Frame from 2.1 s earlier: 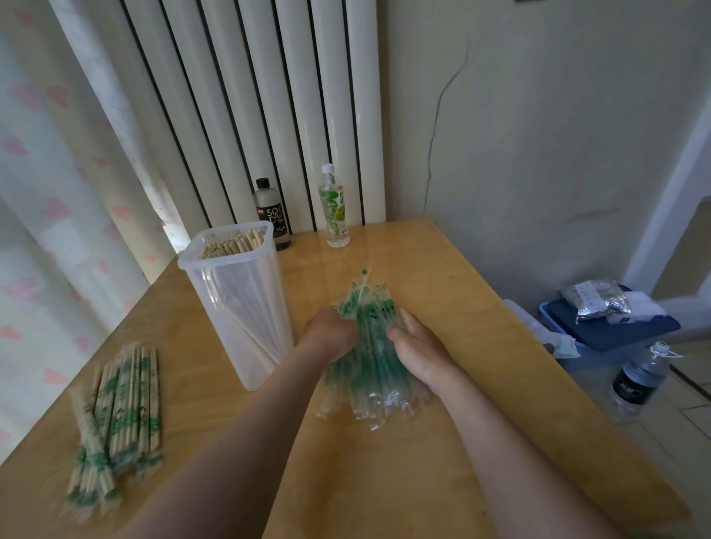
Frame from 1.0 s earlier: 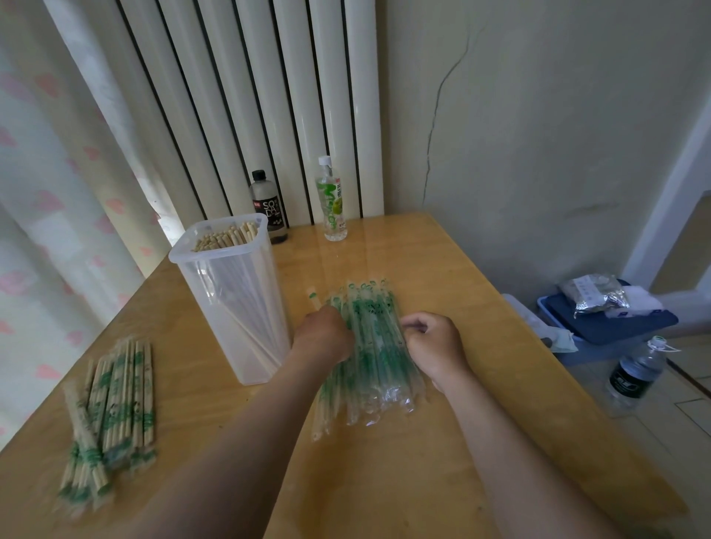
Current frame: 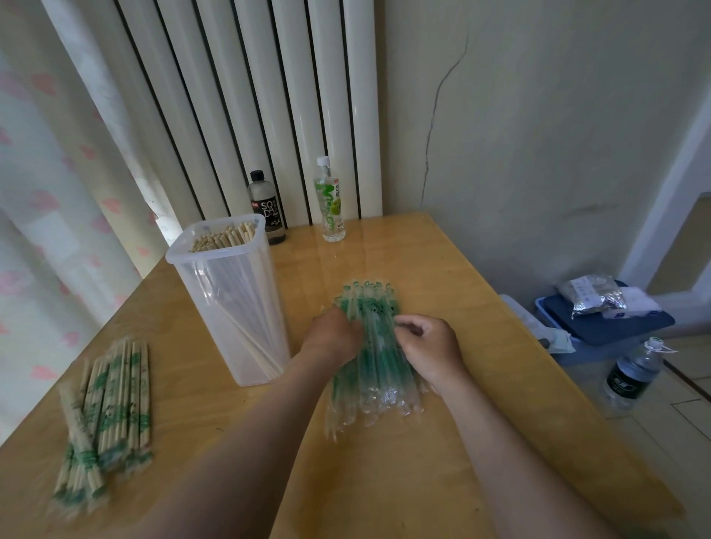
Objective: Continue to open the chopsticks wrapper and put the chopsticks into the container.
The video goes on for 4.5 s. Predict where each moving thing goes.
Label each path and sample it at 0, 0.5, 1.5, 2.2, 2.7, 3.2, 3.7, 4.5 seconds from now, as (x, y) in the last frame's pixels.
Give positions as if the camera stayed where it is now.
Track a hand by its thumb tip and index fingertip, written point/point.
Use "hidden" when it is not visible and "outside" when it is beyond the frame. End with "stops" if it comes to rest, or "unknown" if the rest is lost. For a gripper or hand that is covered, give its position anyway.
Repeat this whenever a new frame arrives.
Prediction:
pile of empty green-printed wrappers: (374, 351) (388, 349) (390, 348) (402, 337) stops
pair of wooden chopsticks: (81, 442) (81, 442) (81, 442) (81, 442) (81, 442) (72, 432) (71, 440) (141, 412)
clear green-printed chopstick wrapper: (81, 442) (81, 442) (81, 442) (81, 442) (81, 442) (72, 432) (71, 440) (125, 422)
left hand: (356, 317)/(347, 326) (370, 315)/(365, 329) (348, 323)/(333, 309) (258, 368)/(267, 371) (42, 460)/(44, 468) (62, 453)/(72, 417) (70, 448)/(63, 405) (93, 463)/(83, 452)
right hand: (399, 325)/(394, 315) (406, 319)/(409, 303) (431, 316)/(422, 308) (307, 350)/(295, 361) (137, 438)/(127, 456) (81, 463)/(122, 471) (103, 463)/(102, 478) (142, 402)/(137, 408)

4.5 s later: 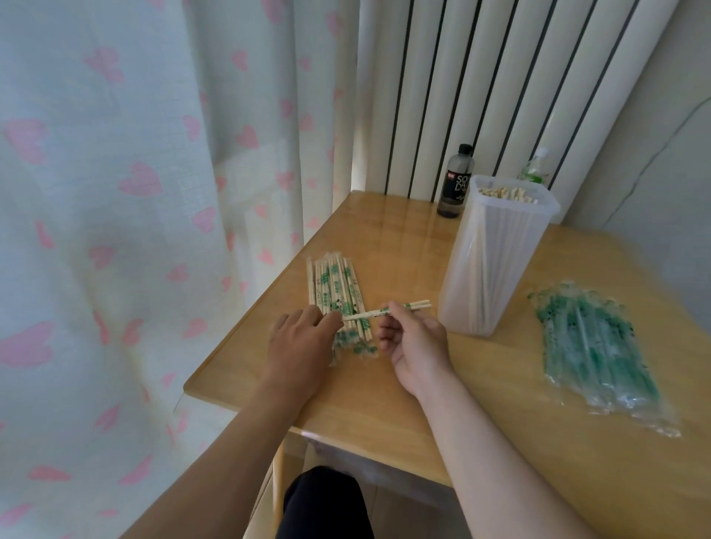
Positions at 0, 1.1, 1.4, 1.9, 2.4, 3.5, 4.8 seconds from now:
pair of wooden chopsticks: (367, 315) (422, 321) (444, 332) (456, 331) (463, 333) (540, 313) (503, 244)
clear green-printed chopstick wrapper: (353, 317) (376, 321) (405, 330) (391, 329) (391, 329) (378, 312) (473, 214)
left hand: (327, 337)/(329, 326) (342, 336)/(343, 315) (414, 345)/(428, 326) (414, 335)/(419, 324) (404, 339)/(418, 325) (415, 315)/(426, 301) (490, 187)/(500, 203)
right hand: (388, 306)/(382, 309) (453, 318)/(445, 320) (465, 327)/(458, 331) (469, 328)/(461, 332) (470, 330)/(463, 334) (584, 301)/(566, 310) (534, 173)/(543, 194)

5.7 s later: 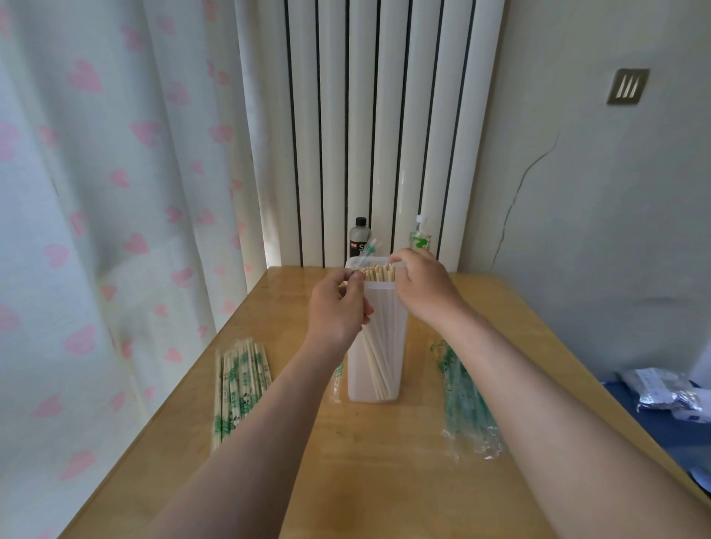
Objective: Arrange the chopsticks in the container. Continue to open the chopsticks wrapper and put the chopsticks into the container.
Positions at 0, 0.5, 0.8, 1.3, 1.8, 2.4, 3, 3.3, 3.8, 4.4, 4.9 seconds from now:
tall translucent plastic container: (378, 331) (380, 332) (377, 321) (367, 322) (375, 317) (372, 330) (366, 345) (361, 343) (366, 325) (368, 326) (371, 336)
clear green-printed chopstick wrapper: (349, 311) (338, 336) (347, 302) (321, 313) (322, 323) (319, 308) (310, 338) (317, 380) (322, 333) (328, 321) (332, 341)
left hand: (356, 271)/(364, 275) (353, 272)/(364, 297) (379, 249)/(381, 286) (344, 256)/(351, 281) (346, 290)/(345, 313) (349, 262)/(344, 293) (332, 264)/(345, 302) (353, 325)/(350, 330) (369, 302)/(361, 314) (369, 301)/(361, 315) (373, 336)/(363, 327)
right hand: (402, 264)/(390, 258) (409, 270)/(398, 278) (432, 278)/(413, 278) (411, 272)/(393, 281) (412, 285)/(404, 302) (417, 270)/(409, 279) (410, 275)/(404, 288) (375, 367)/(386, 316) (363, 341)/(374, 314) (362, 340)/(376, 313) (381, 373)/(374, 322)

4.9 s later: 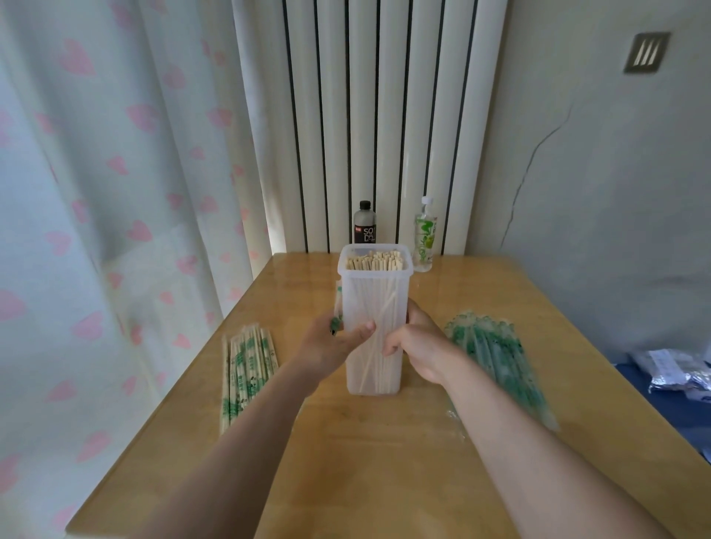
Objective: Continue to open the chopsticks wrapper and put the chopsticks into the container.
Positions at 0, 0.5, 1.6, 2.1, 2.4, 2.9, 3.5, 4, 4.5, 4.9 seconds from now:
clear green-printed chopstick wrapper: (336, 325) (370, 335) (453, 372) hidden hidden hidden hidden hidden hidden hidden
pair of wooden chopsticks: hidden hidden hidden hidden hidden (265, 372) (265, 372) (266, 370) (281, 355) (272, 342)
clear green-printed chopstick wrapper: hidden hidden hidden hidden hidden (265, 372) (265, 372) (266, 370) (281, 355) (272, 342)
left hand: (376, 319)/(366, 310) (374, 293)/(385, 304) (470, 332)/(473, 333) (466, 349)/(470, 356) (359, 380)/(364, 381) (246, 408)/(248, 401) (250, 410)/(248, 410) (248, 410)/(248, 410) (246, 402)/(248, 403) (290, 363)/(298, 382)
right hand: (385, 356)/(378, 306) (469, 316)/(458, 299) (557, 360)/(547, 365) (526, 342)/(511, 350) (386, 361)/(378, 380) (284, 403)/(291, 407) (280, 409)/(292, 407) (268, 403)/(285, 415) (302, 391)/(297, 400) (296, 402)/(299, 404)

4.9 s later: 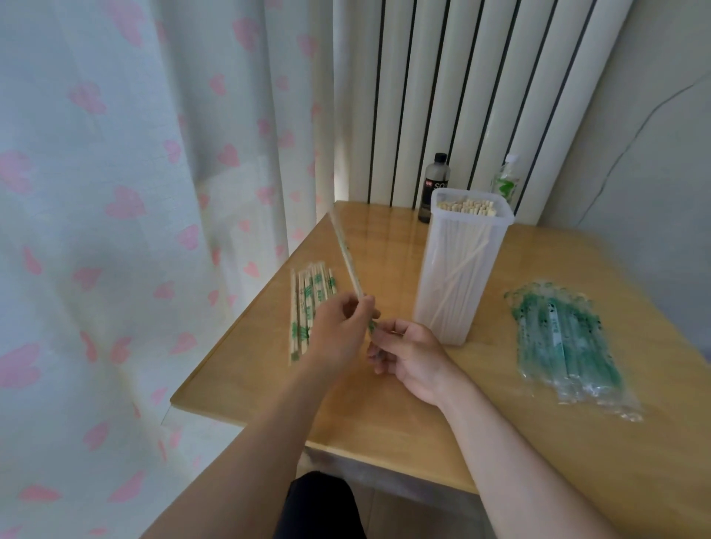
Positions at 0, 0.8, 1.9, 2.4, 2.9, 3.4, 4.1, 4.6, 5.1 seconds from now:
pair of wooden chopsticks: (352, 275) (370, 283) (381, 300) (354, 284) (363, 293) (427, 291) (536, 255) (514, 171) (470, 253)
clear green-printed chopstick wrapper: (352, 275) (370, 283) (378, 282) (343, 261) (322, 257) (353, 254) (406, 220) (412, 188) (413, 192)
left hand: (368, 297)/(373, 316) (377, 301)/(382, 313) (389, 311)/(392, 324) (353, 271)/(359, 278) (340, 267)/(351, 276) (366, 257)/(373, 264) (413, 193)/(419, 196) (412, 199)/(422, 212) (413, 210)/(421, 222)
right hand: (368, 334)/(371, 337) (374, 331)/(369, 339) (383, 324)/(373, 332) (381, 333)/(377, 330) (398, 324)/(400, 321) (468, 308)/(468, 310) (586, 256)/(574, 259) (542, 138)/(532, 155) (499, 180)/(480, 179)

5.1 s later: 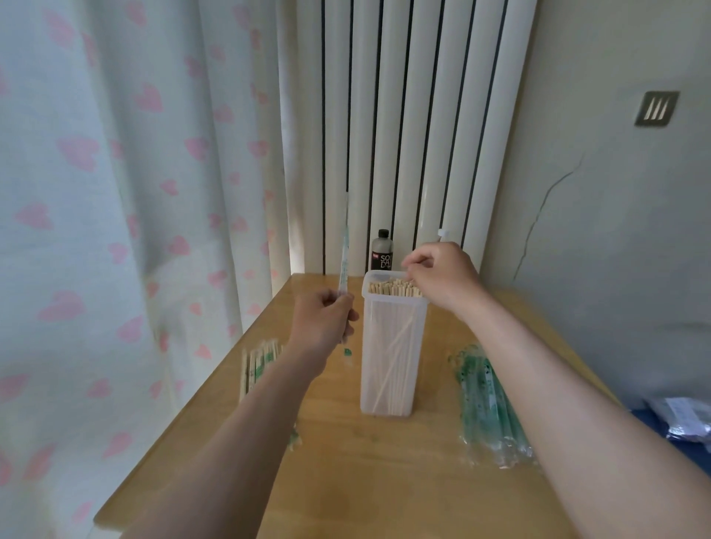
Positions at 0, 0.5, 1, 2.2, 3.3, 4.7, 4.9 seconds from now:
clear green-printed chopstick wrapper: (344, 278) (424, 283) (506, 364) (469, 393) hidden hidden hidden
left hand: (345, 294)/(353, 304) (423, 306)/(429, 316) (509, 371)/(497, 355) (477, 356)/(476, 355) (469, 362)/(471, 364) (251, 414)/(253, 416) (250, 414)/(252, 417)
right hand: (415, 265)/(400, 264) (461, 281)/(447, 277) (556, 353)/(544, 337) (549, 400)/(546, 408) (492, 375)/(486, 383) (281, 417)/(290, 430) (293, 413)/(296, 424)

